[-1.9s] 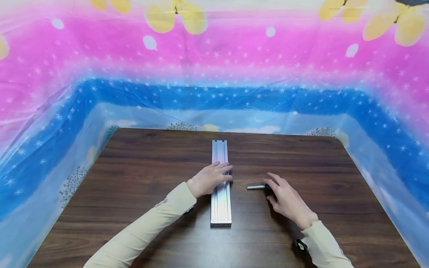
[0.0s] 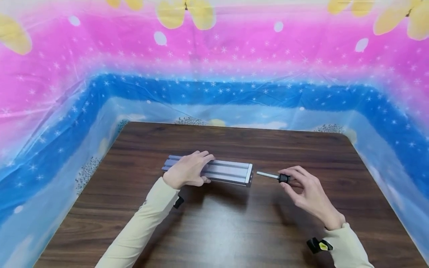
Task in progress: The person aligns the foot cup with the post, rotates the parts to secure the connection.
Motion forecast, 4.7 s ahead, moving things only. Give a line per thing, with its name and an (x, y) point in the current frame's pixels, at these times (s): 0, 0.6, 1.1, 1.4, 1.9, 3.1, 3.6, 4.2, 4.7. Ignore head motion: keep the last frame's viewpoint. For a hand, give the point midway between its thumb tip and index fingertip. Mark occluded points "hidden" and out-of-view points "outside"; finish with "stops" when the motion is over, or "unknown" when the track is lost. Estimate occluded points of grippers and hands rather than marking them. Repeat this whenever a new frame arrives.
black foot cup with threaded stem: (277, 177) (271, 177) (268, 171) stops
left hand: (208, 168) (208, 170) (207, 170) (207, 170) (205, 170) (206, 171) (212, 171) (217, 171) (226, 171)
right hand: (273, 177) (267, 176) (268, 169) (267, 165) (266, 166) (266, 167) (264, 165) stops

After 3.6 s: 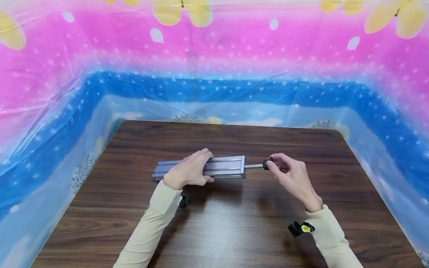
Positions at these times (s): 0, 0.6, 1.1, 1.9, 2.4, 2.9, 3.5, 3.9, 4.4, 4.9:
left hand: (210, 167) (215, 168) (224, 167) stops

